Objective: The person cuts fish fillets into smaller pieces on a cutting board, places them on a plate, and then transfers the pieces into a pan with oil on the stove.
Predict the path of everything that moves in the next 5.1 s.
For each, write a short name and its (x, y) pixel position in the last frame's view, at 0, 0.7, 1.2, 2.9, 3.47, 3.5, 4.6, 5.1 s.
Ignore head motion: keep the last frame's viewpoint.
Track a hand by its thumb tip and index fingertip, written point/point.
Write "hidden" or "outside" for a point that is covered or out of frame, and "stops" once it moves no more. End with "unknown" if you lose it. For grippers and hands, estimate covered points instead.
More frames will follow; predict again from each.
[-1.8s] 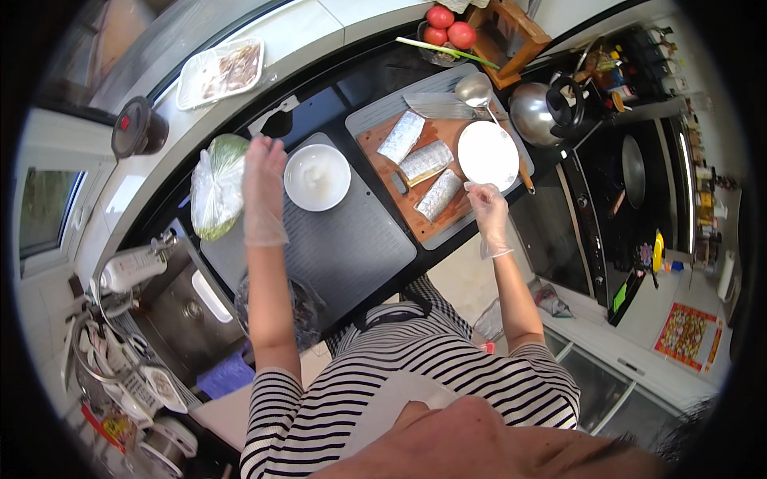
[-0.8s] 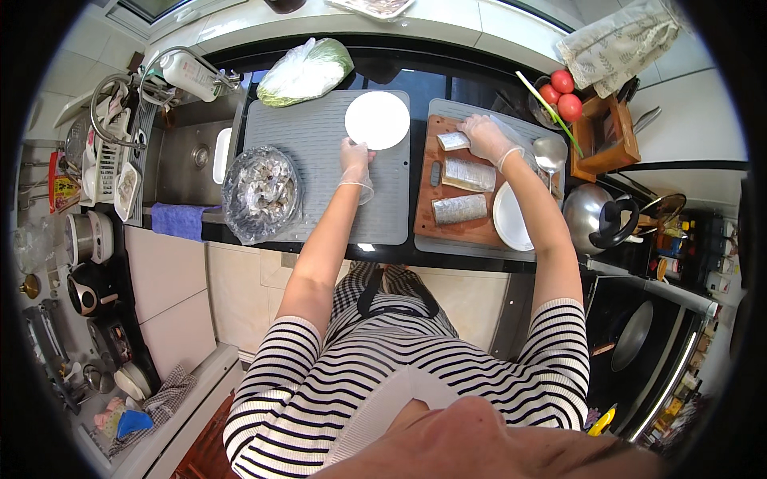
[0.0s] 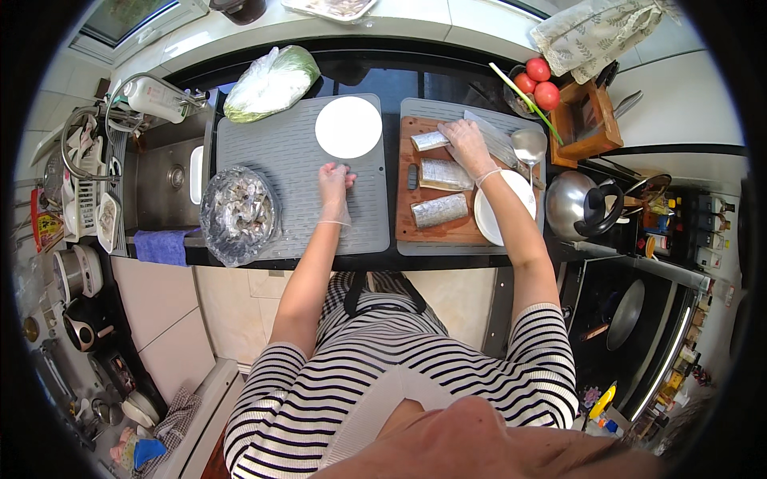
cleaver: (491, 135) (491, 135) (491, 135) (498, 138) (479, 154) (478, 154) (444, 203) (445, 204)
white plate: (505, 207) (503, 207) (492, 207) (481, 203) (508, 175) stops
steel ladle with wooden handle: (531, 171) (531, 171) (524, 170) (518, 160) (533, 156) stops
left hand: (342, 166)/(335, 163) (384, 176)/(384, 172) (452, 174)/(455, 170) (518, 190)/(531, 187) (493, 235)/(497, 232) (487, 238)/(491, 235) (421, 221)/(420, 209) (415, 218)/(412, 210)
right hand: (450, 142)/(441, 126) (523, 198)/(533, 179) (522, 230)/(530, 212) (511, 209)/(511, 201) (493, 205)/(497, 197) (484, 206)/(490, 198) (459, 232)/(462, 229) (459, 232)/(464, 230)

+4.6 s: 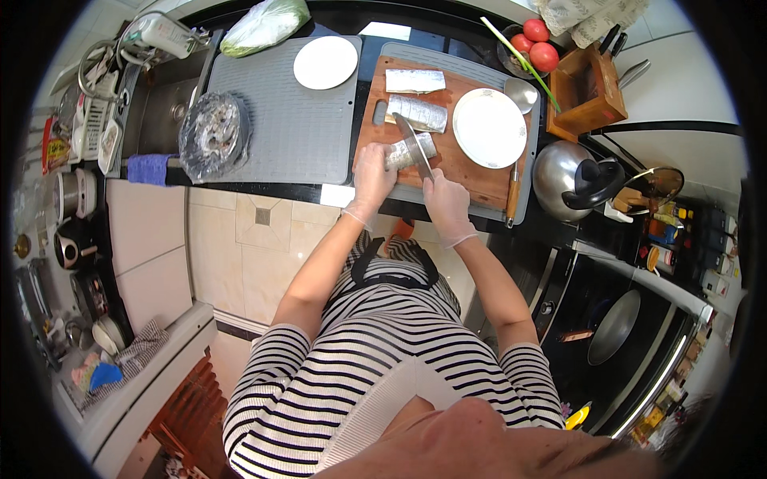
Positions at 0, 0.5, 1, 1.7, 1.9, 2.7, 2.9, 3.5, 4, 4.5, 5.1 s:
cleaver: (413, 146) (414, 147) (413, 148) (396, 137) (406, 144) (449, 180) (416, 190) (412, 171) (411, 149) (413, 144) (387, 143)
silver fish piece: (410, 151) (406, 151) (411, 151) (412, 145) (412, 145) (404, 151) (404, 151) (412, 131) (418, 121) (425, 112) (425, 112)
silver fish piece: (417, 114) (417, 114) (417, 114) (417, 114) (417, 114) (424, 116) (426, 117) (367, 132) (376, 156) (386, 154) (394, 153)
left hand: (390, 165)/(389, 151) (384, 162)/(381, 151) (395, 161)/(391, 154) (396, 165)/(394, 160) (397, 163)/(393, 158) (405, 116)/(420, 98) (407, 112)/(415, 103) (357, 155)/(350, 135) (362, 170)/(363, 152) (377, 162)/(373, 137) (382, 163)/(378, 159)
right hand: (427, 180)/(432, 179) (427, 180)/(434, 180) (430, 178)/(438, 178) (410, 163)/(422, 165) (418, 167)/(429, 167) (458, 212)/(466, 216) (436, 221)/(444, 225) (437, 193)/(444, 196) (433, 173)/(441, 175) (425, 174)/(433, 176) (401, 175)/(411, 177)

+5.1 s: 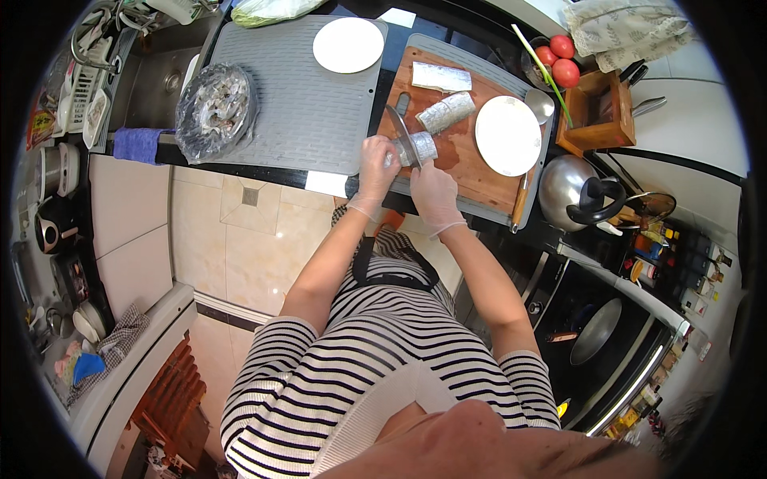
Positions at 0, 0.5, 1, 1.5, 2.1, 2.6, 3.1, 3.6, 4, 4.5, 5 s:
cleaver: (404, 137) (396, 126) (397, 128) (425, 178) (467, 191) (442, 157) (367, 77) (375, 92) (373, 62) (398, 96) (425, 130)
silver fish piece: (413, 150) (409, 140) (408, 138) (392, 144) (374, 135) (325, 53) (306, 53) (310, 60) (310, 63) (352, 54) (355, 51)
left hand: (395, 157)/(393, 152) (387, 144)/(385, 141) (389, 144)/(388, 142) (387, 146)/(378, 129) (371, 129)/(364, 117) (327, 48)/(321, 40) (307, 47)/(304, 43) (310, 54)/(307, 49) (311, 59)/(308, 53) (353, 54)/(348, 43) (353, 52)/(354, 38)
right hand: (415, 172)/(424, 174) (405, 155)/(418, 157) (410, 161)/(421, 163) (439, 207)/(448, 206) (469, 227)/(473, 220) (446, 205)/(459, 180) (377, 101)/(385, 104) (386, 117)/(391, 118) (382, 84)/(392, 86) (400, 135)/(406, 130) (411, 177)/(419, 164)

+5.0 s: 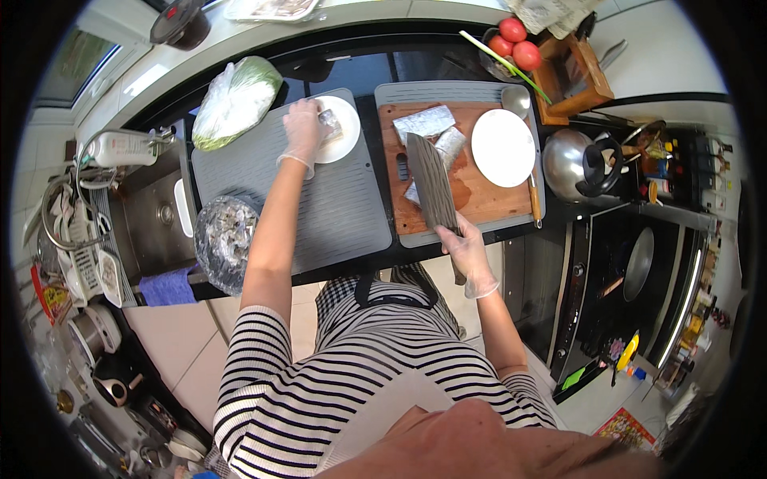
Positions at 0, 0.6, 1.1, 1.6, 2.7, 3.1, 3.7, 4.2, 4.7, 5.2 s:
cleaver: (431, 183) (496, 139) stops
left hand: (326, 125)/(320, 112) (317, 132)/(313, 120) (325, 133)/(323, 122) (321, 129)/(320, 114) (311, 142)/(315, 129) (308, 146)/(310, 133) (311, 153)/(310, 138) stops
right hand: (438, 231)/(438, 213) (494, 182)/(503, 159) (494, 172)/(503, 151) (445, 155)/(451, 132) (352, 134)/(346, 131) (339, 133)/(337, 124) (343, 134)/(336, 126) (337, 137)/(332, 134) (334, 123)/(330, 121) (331, 111)/(332, 102)

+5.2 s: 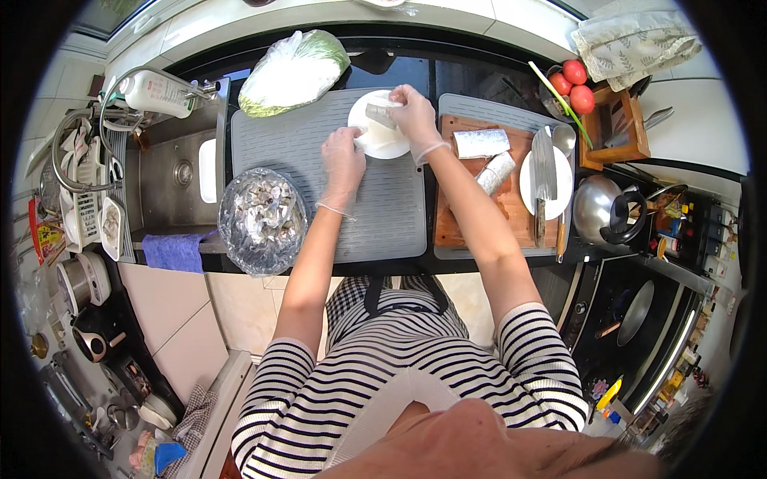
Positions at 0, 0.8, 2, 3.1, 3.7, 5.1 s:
cleaver: (543, 169) (544, 163) (470, 234) (474, 202) (461, 207) (460, 212)
silver fish piece: (481, 144) (481, 144) (407, 195) (460, 215) (462, 214) (467, 214)
short silver fish chunk: (466, 211) (466, 211) (466, 211) (476, 171) stops
left hand: (357, 147)/(359, 132) (440, 164)/(444, 148) (397, 218)/(376, 191) (452, 226)/(443, 203) (440, 221)/(438, 215) (446, 220)/(446, 219)
right hand: (390, 107)/(394, 98) (529, 193)/(541, 177) (492, 256)/(488, 242) (497, 233)/(495, 226) (480, 236)/(484, 235) (474, 238)/(482, 238)

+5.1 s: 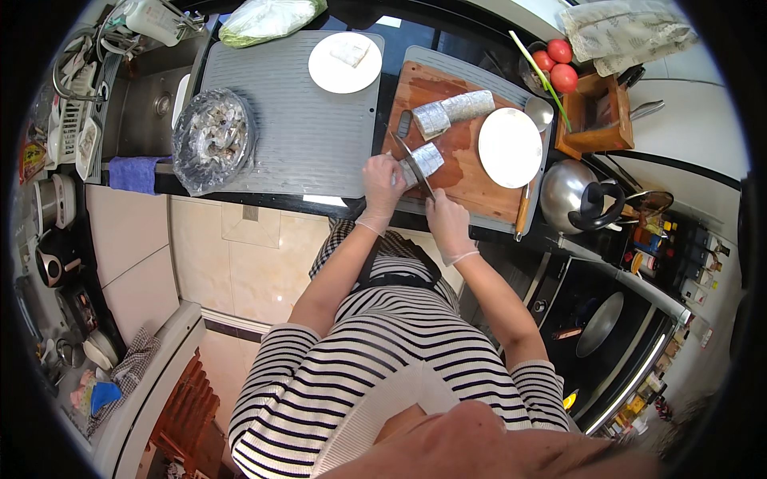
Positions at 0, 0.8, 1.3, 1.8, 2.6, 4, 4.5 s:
cleaver: (412, 164) (515, 130) (438, 111) (434, 82) (424, 79) stops
white bowl: (345, 62) (345, 62) (345, 62) (345, 62) (345, 62) (339, 93) (341, 134)
silver fish piece: (418, 165) (405, 167) (382, 165) (384, 167) (441, 143) (429, 145) (367, 156)
left hand: (398, 173)/(396, 169) (402, 178)/(395, 157) (388, 175)/(375, 152) (387, 177)/(379, 153) (443, 157)/(440, 133) (317, 117)/(311, 110) (330, 157)/(312, 150)
right hand: (424, 195)/(433, 197) (505, 176)/(513, 153) (441, 168)/(447, 141) (479, 97)/(465, 71) (462, 138)/(462, 121) (419, 156)/(439, 138) (361, 168)/(378, 143)

